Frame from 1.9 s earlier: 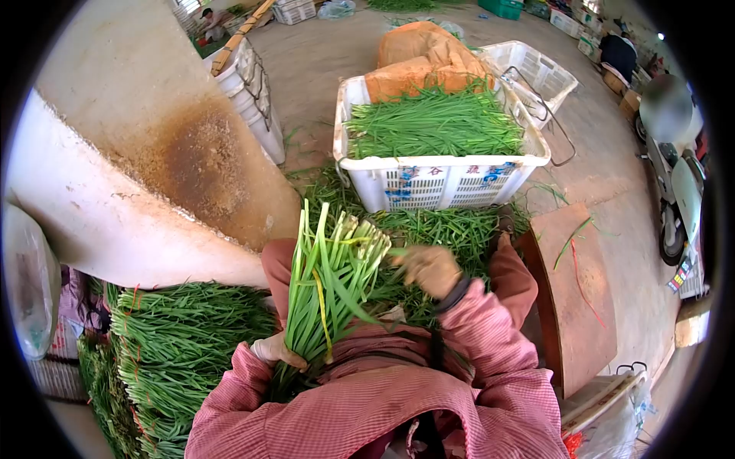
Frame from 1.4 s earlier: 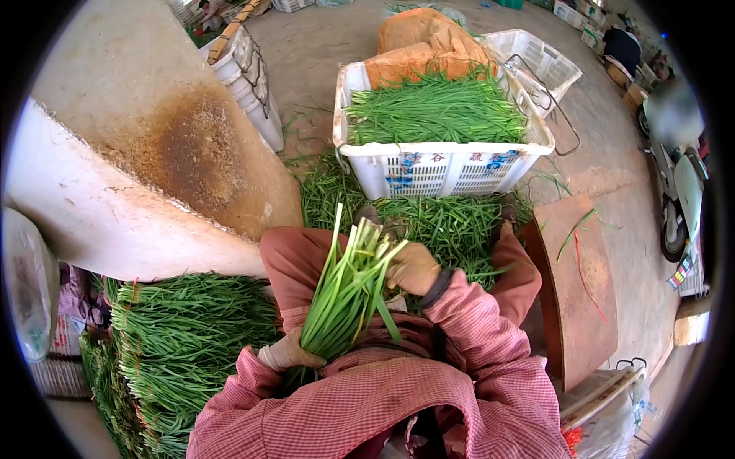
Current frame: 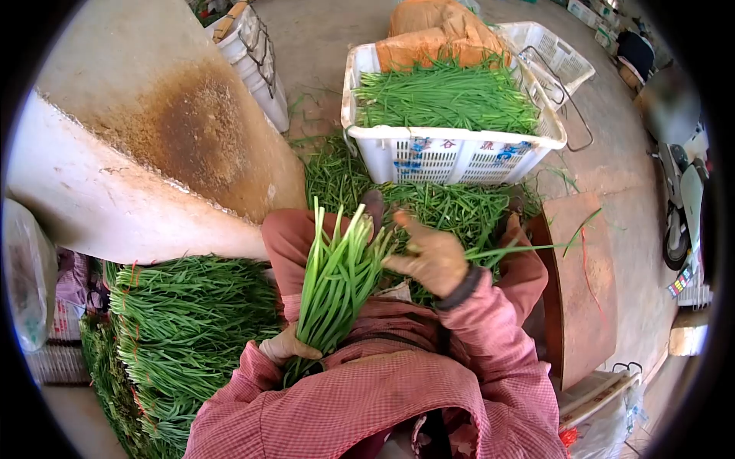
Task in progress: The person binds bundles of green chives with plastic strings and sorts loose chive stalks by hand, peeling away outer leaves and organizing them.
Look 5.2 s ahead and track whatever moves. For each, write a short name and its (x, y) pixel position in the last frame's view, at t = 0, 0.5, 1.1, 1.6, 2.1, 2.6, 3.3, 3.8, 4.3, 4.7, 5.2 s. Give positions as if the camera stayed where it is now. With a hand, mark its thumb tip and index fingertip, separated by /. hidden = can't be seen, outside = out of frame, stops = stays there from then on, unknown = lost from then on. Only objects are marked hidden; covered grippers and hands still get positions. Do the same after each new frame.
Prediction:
bunch of green chives: (335, 287) (330, 286) (382, 279) (394, 278) (378, 278) (380, 281) (380, 281) (364, 282) (359, 281) (375, 274) (370, 270)
left hand: (321, 360)/(333, 324) (317, 358)/(328, 323) (336, 345)/(315, 272) (374, 316)/(393, 289) (373, 301)/(376, 281) (353, 280)/(373, 276) (361, 308)/(373, 285) (353, 305)/(356, 280) (342, 300)/(354, 278) (362, 307)/(369, 281) (357, 253)/(365, 226)
right hand: (401, 251)/(403, 218) (461, 185)/(468, 174) (415, 207)/(373, 206) (449, 163)/(426, 164) (395, 254)/(398, 234) (483, 180)/(473, 181) (452, 259)/(455, 234) (429, 244)/(436, 226) (511, 209)/(519, 206) (406, 267)/(392, 224) (390, 257)/(391, 218)

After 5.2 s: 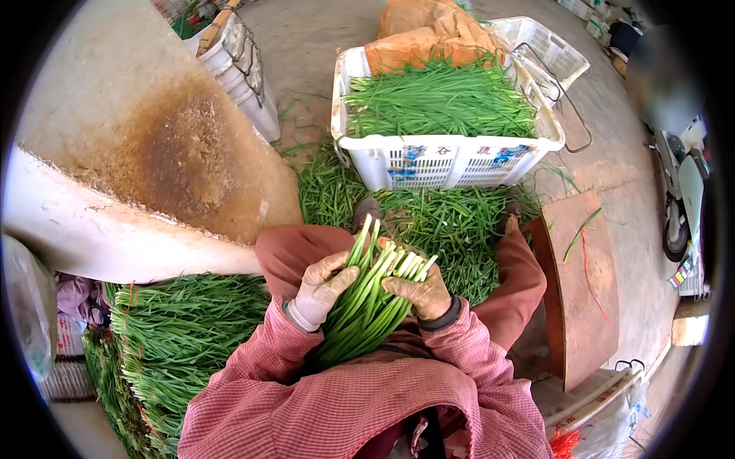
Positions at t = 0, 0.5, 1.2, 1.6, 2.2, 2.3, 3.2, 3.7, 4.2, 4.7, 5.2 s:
bunch of green chives: (365, 296) (376, 304) (421, 224) (387, 253) (253, 188) (269, 170) (305, 281) (299, 290) (324, 306) (322, 308) (314, 300)
left hand: (352, 278)/(359, 250) (369, 282)/(376, 266) (460, 270)/(392, 185) (384, 231)/(395, 203) (241, 203)/(254, 180) (308, 219)/(304, 182) (295, 369)/(317, 341) (280, 365)/(304, 341) (319, 376)/(327, 350) (325, 374)/(327, 348) (319, 364)/(319, 343)
right hand: (385, 284)/(385, 241) (386, 255)/(393, 232) (408, 191)/(444, 118) (393, 293)/(423, 182) (253, 212)/(254, 149) (257, 195)/(279, 131) (382, 265)/(397, 231) (386, 262)/(385, 259) (426, 230)/(415, 219) (546, 169)/(523, 161) (411, 210)/(399, 214)

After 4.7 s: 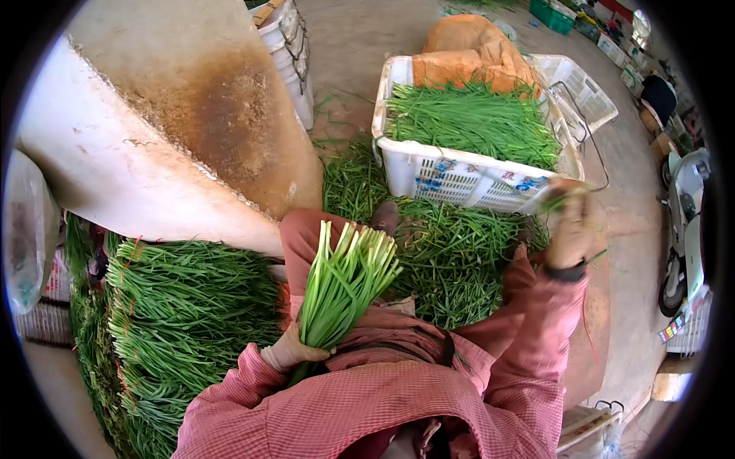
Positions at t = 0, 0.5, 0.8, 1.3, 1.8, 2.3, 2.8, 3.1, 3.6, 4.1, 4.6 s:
bunch of green chives: (339, 293) (332, 284) (337, 288) (337, 293) (330, 291) (338, 295) (334, 294) (319, 288) (373, 260) (395, 260) (417, 276)
left hand: (330, 358)/(336, 333) (325, 348)/(329, 328) (330, 350)/(332, 327) (328, 349)/(332, 323) (315, 357)/(331, 332) (327, 359)/(337, 332) (320, 358)/(339, 329) (302, 351)/(323, 327) (353, 331)/(373, 293) (382, 326)/(408, 289) (375, 330)/(383, 270)
right hand: (569, 195)/(551, 185) (450, 211)/(438, 212) (407, 229)/(400, 223) (356, 292)/(361, 294) (546, 183)/(538, 181) (382, 280)/(383, 264) (384, 269)/(380, 274) (508, 194)/(513, 186) (427, 209)/(403, 195) (442, 205)/(423, 194) (439, 235)/(414, 224)

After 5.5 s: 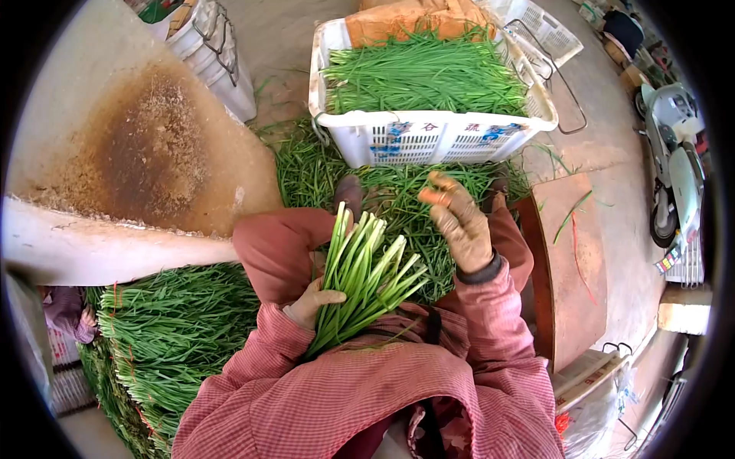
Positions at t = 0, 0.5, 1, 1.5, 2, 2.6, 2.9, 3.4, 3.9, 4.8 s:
bunch of green chives: (358, 287) (354, 294) (365, 297) (351, 293) (347, 299) (339, 303) (329, 294) (281, 285) (333, 197) (274, 126)
left hand: (346, 298)/(357, 277) (336, 300)/(349, 279) (357, 315)/(365, 281) (342, 273)/(346, 253) (365, 271)/(381, 229) (386, 259)/(393, 239) (363, 222)/(371, 196) (284, 187)/(283, 157) (251, 140)/(232, 92) (296, 174)/(305, 87)
right hand: (424, 221)/(422, 203) (455, 200)/(448, 189) (398, 277)/(378, 231) (367, 264)/(358, 227) (370, 265)/(367, 224) (380, 222)/(391, 173) (364, 272)/(358, 258) (525, 150)/(525, 148) (311, 232)/(355, 123) (345, 209)/(318, 47)

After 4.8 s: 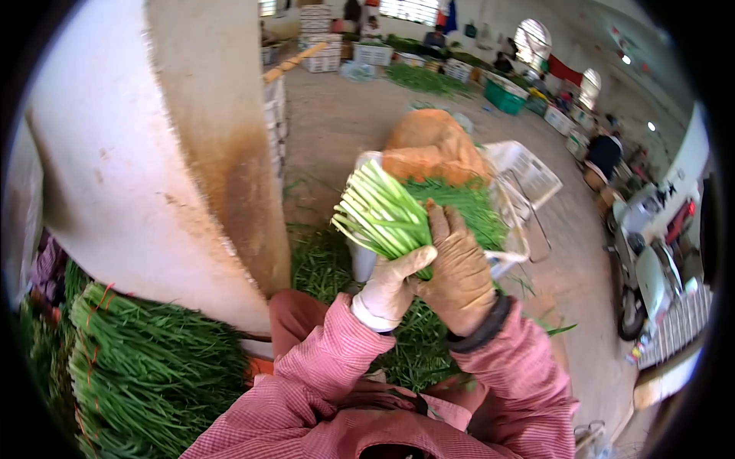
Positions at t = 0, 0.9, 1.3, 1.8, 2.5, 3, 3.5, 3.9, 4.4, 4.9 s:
bunch of green chives: (404, 229) (482, 339) (486, 328) (484, 328) (479, 334) (471, 338) (465, 341) (485, 340) (529, 347) (542, 376)
left hand: (426, 251)/(421, 217) (441, 315)/(442, 303) (436, 334)/(437, 325) (422, 335)/(422, 322) (423, 342)/(430, 337) (379, 237)/(382, 214) (427, 331)/(424, 330) (413, 324)/(415, 313) (449, 374)/(449, 354) (311, 332)/(308, 328)
right hand: (418, 280)/(435, 203) (426, 371)/(422, 361) (418, 387)/(428, 358) (416, 389)/(427, 359) (414, 391)/(427, 359) (407, 390)/(423, 360) (407, 392)/(415, 363) (431, 384)/(421, 364) (451, 390)/(450, 369) (538, 369)/(548, 368)

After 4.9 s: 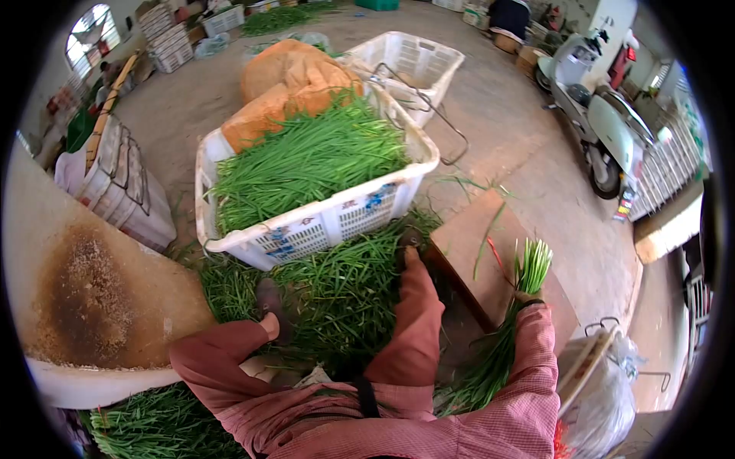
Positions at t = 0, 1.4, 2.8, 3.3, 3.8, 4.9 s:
bunch of green chives: (511, 321) (463, 242) stops
handful of untrimmed green chives: hidden hidden (236, 179) (241, 171) (232, 187) (248, 144)
left hand: (222, 371)/(222, 365) (225, 345)/(228, 339) (211, 221)/(194, 213) (211, 221)/(205, 216) (211, 222)/(206, 217) (215, 216)/(192, 205)
right hand: (511, 290)/(525, 281) (369, 332)/(367, 306) (226, 204)/(220, 182) (239, 182)/(239, 168) (230, 199)/(219, 186) (240, 151)/(234, 144)

